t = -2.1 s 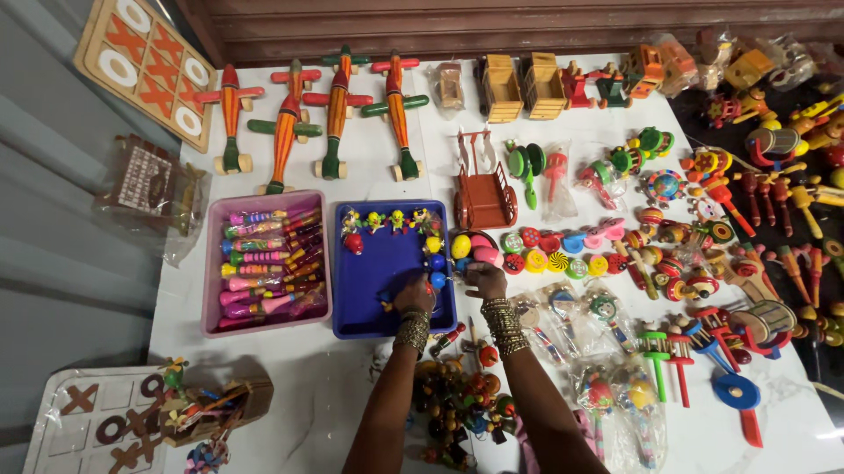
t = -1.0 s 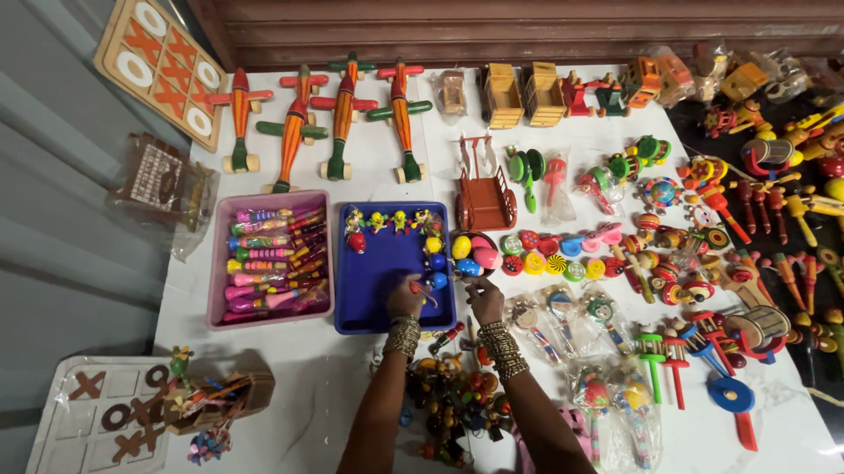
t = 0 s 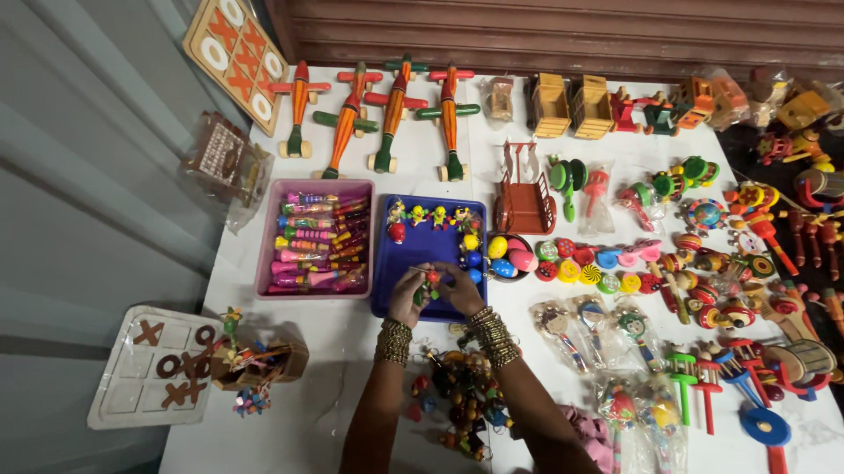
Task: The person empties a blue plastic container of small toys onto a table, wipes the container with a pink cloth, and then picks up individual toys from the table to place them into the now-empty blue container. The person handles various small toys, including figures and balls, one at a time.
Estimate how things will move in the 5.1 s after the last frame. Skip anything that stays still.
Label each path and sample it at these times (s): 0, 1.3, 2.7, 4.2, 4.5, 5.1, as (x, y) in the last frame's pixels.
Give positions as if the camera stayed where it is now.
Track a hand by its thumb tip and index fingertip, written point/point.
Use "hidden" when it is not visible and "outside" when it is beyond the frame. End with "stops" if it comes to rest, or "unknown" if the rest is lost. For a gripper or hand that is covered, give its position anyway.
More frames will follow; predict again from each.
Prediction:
multicoloured figure keychain: (430, 284) (455, 258) (437, 253) stops
small green toy keychain: (419, 298) (412, 284) hidden (398, 269) stops
small orange and blue toy keychain: (433, 276) (422, 294) stops
thin pale wooden stick toy: hidden hidden hidden (505, 335) (505, 335) (527, 348)
left hand: (426, 263)/(434, 256) (423, 256)/(426, 243) (407, 266)/(411, 254) (378, 275)/(380, 266) (366, 261)/(360, 249) (454, 345)/(470, 328)
right hand: (429, 283)/(429, 267) (450, 237)/(442, 239) (461, 280)/(455, 272) (460, 305)/(455, 305) (517, 330)/(515, 327) (493, 332)/(504, 332)

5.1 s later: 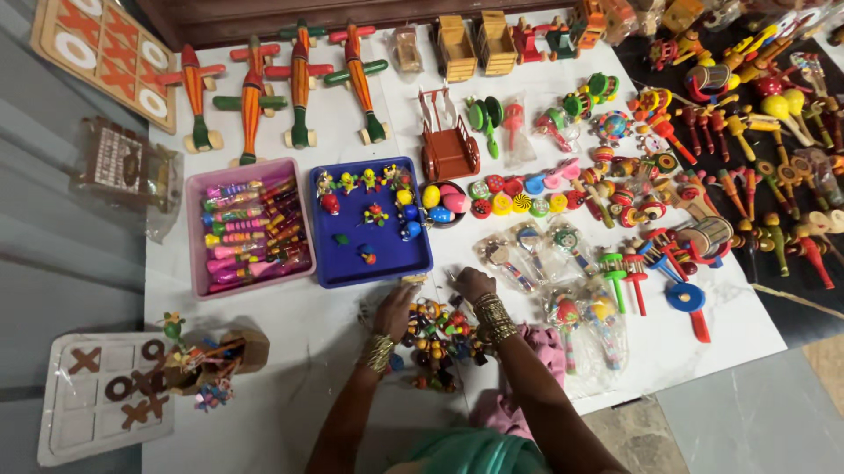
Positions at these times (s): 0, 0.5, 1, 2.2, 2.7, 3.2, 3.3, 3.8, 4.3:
wooden guitar-shaped keychain: (413, 279) (414, 284) (390, 290) (373, 274) (349, 257) hidden hidden hidden (343, 258)
thin pale wooden stick toy: (475, 282) (494, 287) (437, 282) (411, 288) (415, 278) (419, 268) (416, 248) (403, 231) (396, 227)
left hand: (409, 297)/(421, 278) (413, 287)/(410, 269) (405, 283)/(402, 272) (373, 230)/(382, 228) (351, 213)/(360, 212) (367, 246)/(359, 233) (373, 247)/(370, 235) (373, 250)/(368, 231) (401, 235)/(398, 220)
right hand: (444, 278)/(455, 275) (492, 259)/(486, 260) (428, 283)/(422, 274) (408, 297)/(406, 280) (409, 306)/(408, 295) (418, 278)/(416, 274) (415, 257)/(412, 255) (396, 243)/(394, 241) (395, 226)/(392, 214)

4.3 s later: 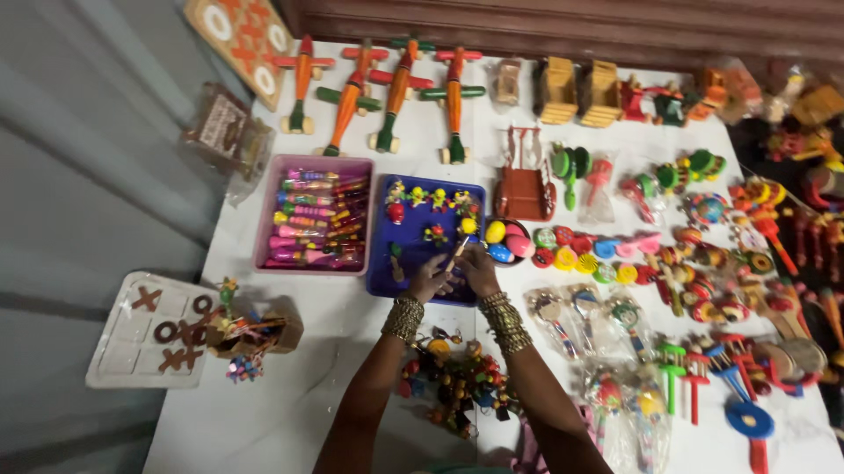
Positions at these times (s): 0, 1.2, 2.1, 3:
thin pale wooden stick toy: (456, 254) (343, 225) stops
round orange disc keychain: (439, 348) hidden (445, 327) (443, 244)
black and brown doll keychain: hidden hidden (427, 359) (447, 328)
left hand: (458, 263)/(458, 246) (414, 325)/(418, 307) (415, 353)/(413, 334) (419, 281)/(428, 280)
right hand: (454, 252)/(454, 239) (439, 352)/(436, 337) (441, 326)/(445, 317) (450, 238)/(445, 241)

